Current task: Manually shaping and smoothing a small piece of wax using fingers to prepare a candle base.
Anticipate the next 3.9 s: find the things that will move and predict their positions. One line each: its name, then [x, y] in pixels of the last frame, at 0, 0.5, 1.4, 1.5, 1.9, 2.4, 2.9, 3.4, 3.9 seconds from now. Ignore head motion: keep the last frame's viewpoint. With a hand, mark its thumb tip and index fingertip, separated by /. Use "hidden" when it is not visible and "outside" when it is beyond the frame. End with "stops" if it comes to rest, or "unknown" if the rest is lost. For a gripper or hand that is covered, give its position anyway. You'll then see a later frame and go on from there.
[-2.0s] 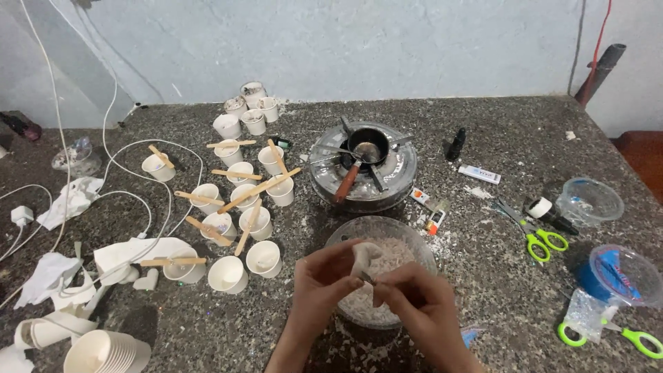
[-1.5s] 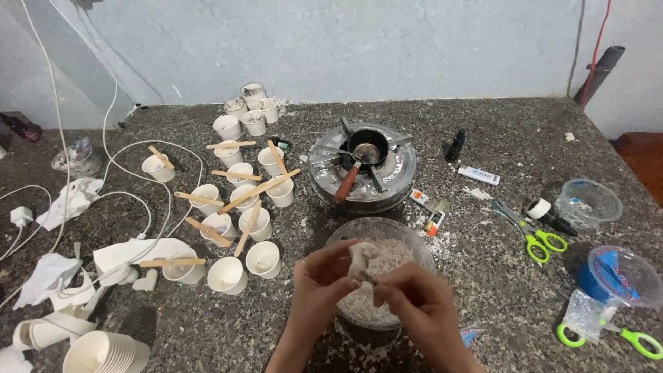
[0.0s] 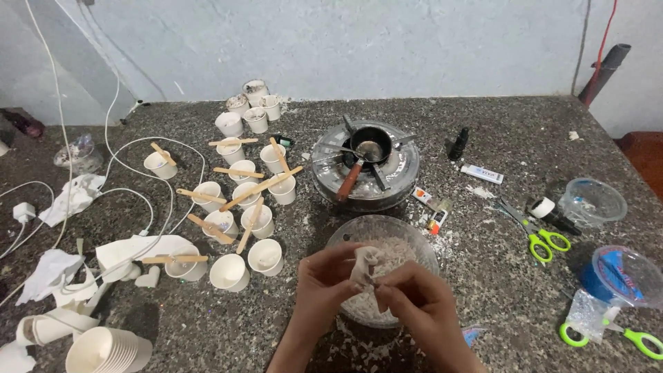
small white wax piece: [364, 265] [367, 266] [369, 266] [370, 267] [366, 265] [370, 264] [339, 236] [353, 242] [359, 249]
small metal blade: [370, 280] [375, 284] [374, 274] [376, 270] [373, 283] [376, 267] [384, 249] [392, 245] [374, 260]
left hand: [369, 284]/[365, 246] [371, 284]/[363, 249] [371, 286]/[368, 248] [375, 288]/[368, 249] [368, 283]/[365, 249] [374, 284]/[366, 247] [342, 247]/[339, 229] [362, 262]/[351, 230] [364, 267]/[357, 236]
right hand: [380, 288]/[380, 292] [380, 289]/[382, 296] [382, 282]/[382, 287] [384, 278]/[383, 281] [382, 288]/[380, 293] [381, 277]/[379, 275] [389, 269]/[380, 252] [399, 260]/[390, 237] [391, 269]/[378, 255]

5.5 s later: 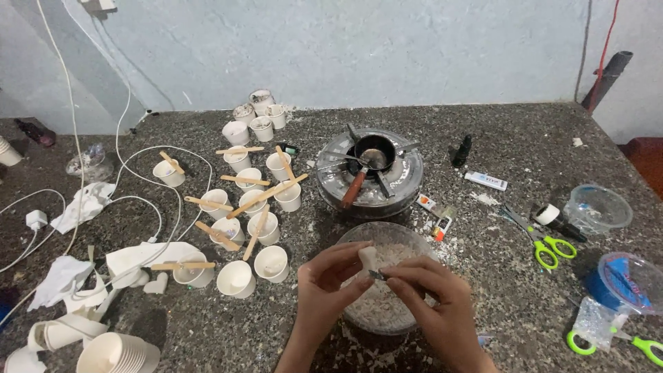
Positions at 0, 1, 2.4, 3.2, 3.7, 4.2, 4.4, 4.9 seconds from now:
small white wax piece: [368, 260] [355, 252] [359, 254] [358, 252] [348, 245] [362, 250] [365, 254] [371, 262]
small metal blade: [378, 276] hidden hidden hidden [372, 247] [373, 264] [375, 266] [381, 260]
left hand: [371, 279]/[365, 248] [359, 266]/[355, 240] [361, 270]/[357, 240] [358, 270]/[354, 239] [350, 258]/[344, 228] [364, 268]/[359, 234] [366, 271]/[363, 242] [370, 278]/[367, 247]
right hand: [391, 279]/[382, 272] [424, 352]/[422, 343] unknown

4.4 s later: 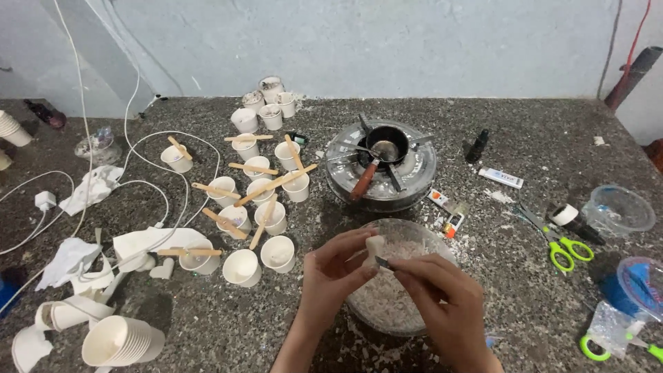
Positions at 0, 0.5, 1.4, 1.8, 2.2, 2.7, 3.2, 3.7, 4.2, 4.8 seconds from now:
small white wax piece: [374, 250] [380, 259] [372, 253] [378, 261] [379, 263] [373, 256] [382, 264] [383, 265] [382, 267] [376, 259]
small metal blade: [384, 263] [391, 257] [381, 270] [390, 265] [397, 256] [381, 274] [390, 261] [392, 262] [390, 262] [395, 265]
left hand: [375, 268]/[372, 237] [379, 275]/[377, 242] [372, 271]/[368, 240] [380, 278]/[379, 248] [379, 283]/[375, 251] [371, 274]/[368, 244] [382, 280]/[379, 251] [383, 285]/[380, 252] [382, 284]/[378, 257] [379, 278]/[375, 246]
right hand: [400, 274]/[390, 262] [405, 269]/[399, 256] [396, 281]/[388, 267] [402, 277]/[393, 263] [411, 271]/[404, 258] [396, 283]/[387, 273] [404, 272]/[399, 261] [407, 273]/[400, 260] [405, 272]/[396, 262] [406, 276]/[401, 266]

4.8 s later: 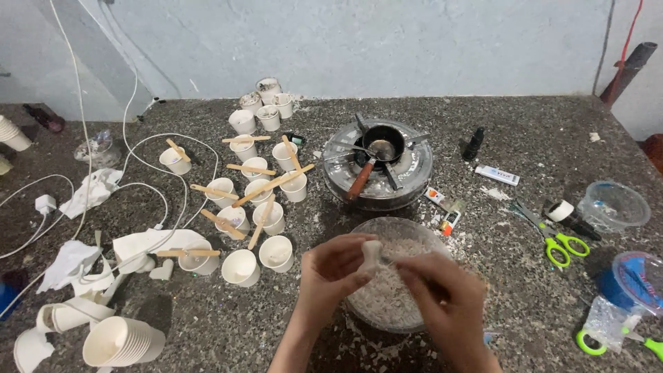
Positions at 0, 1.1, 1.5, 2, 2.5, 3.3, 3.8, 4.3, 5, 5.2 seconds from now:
small white wax piece: [371, 256] [365, 253] [365, 254] [371, 262] [357, 244] [370, 260] [368, 256] [365, 258] [369, 256] [370, 261]
small metal blade: [390, 262] [374, 273] [374, 273] [381, 263] [394, 250] [391, 250] [378, 264] [404, 248] [378, 262] [387, 257]
left hand: [373, 275]/[370, 244] [367, 272]/[363, 246] [366, 272]/[361, 245] [373, 278]/[371, 252] [357, 246]/[368, 239] [373, 276]/[360, 234] [371, 276]/[351, 231] [364, 274]/[350, 224] [370, 274]/[349, 221] [368, 272]/[351, 215]
right hand: [401, 273]/[396, 263] [390, 281]/[381, 270] [392, 279]/[381, 269] [396, 272]/[387, 261] [408, 263]/[402, 256] [404, 264]/[399, 250] [391, 274]/[385, 264] [415, 258]/[407, 251] [392, 274]/[387, 262] [396, 268]/[392, 253]

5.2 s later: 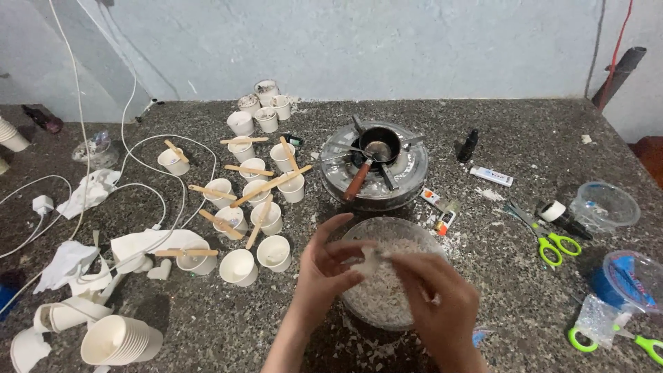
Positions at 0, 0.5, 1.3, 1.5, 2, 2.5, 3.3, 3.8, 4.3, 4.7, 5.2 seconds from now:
small white wax piece: [369, 261] [363, 248] [366, 249] [371, 254] [369, 249] [368, 246] [361, 240] [376, 253] [369, 268] [367, 251] [373, 263]
small metal blade: [385, 257] [370, 268] [371, 264] [381, 256] [375, 261] [391, 249] [383, 253] stops
left hand: [367, 272]/[350, 216] [362, 265]/[335, 224] [365, 267]/[337, 225] [369, 272]/[343, 218] [367, 268]/[338, 215] [367, 265]/[340, 216] [366, 251]/[360, 218] [378, 268]/[380, 248] [368, 276]/[370, 261] [367, 263]/[370, 248] [374, 270]/[378, 257]
right hand: [394, 267]/[390, 253] [384, 278]/[374, 267] [385, 273]/[378, 263] [393, 268]/[393, 259] [390, 270]/[384, 265] [404, 263]/[401, 254] [396, 266]/[392, 255] [398, 265]/[397, 254] [393, 268]/[388, 256] [401, 266]/[396, 258] [397, 267]/[394, 258]

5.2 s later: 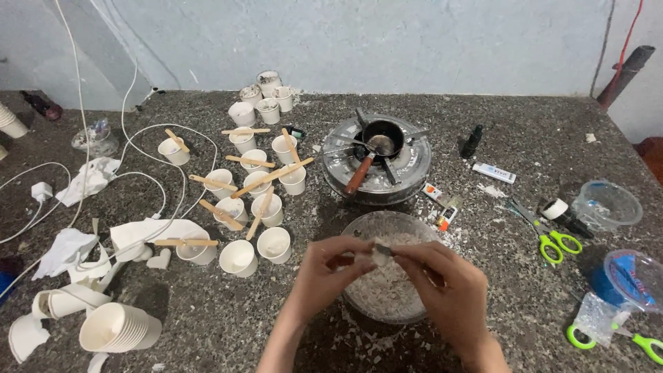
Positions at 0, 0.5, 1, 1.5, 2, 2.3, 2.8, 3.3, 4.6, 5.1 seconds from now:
small white wax piece: [374, 256] [370, 241] [372, 242] [374, 245] [377, 254] [372, 242] [376, 256] [374, 243] [377, 258] [367, 241]
small metal blade: [383, 250] [379, 255] [378, 257] [382, 255] [387, 252] [382, 254] [384, 252] [382, 255] [386, 254] [403, 245]
left hand: [375, 262]/[380, 250] [366, 252]/[370, 239] [365, 253]/[369, 237] [370, 258]/[373, 240] [377, 266]/[381, 245] [367, 256]/[373, 238] [375, 265]/[379, 247] [370, 255]/[372, 240] [373, 270]/[378, 249] [368, 261]/[369, 230]
right hand: [398, 260]/[395, 251] [393, 266]/[387, 254] [392, 267]/[388, 257] [397, 266]/[394, 254] [398, 262]/[396, 251] [397, 264]/[394, 253] [399, 261]/[394, 253] [393, 264]/[390, 255] [399, 263]/[398, 252] [416, 256]/[411, 246]

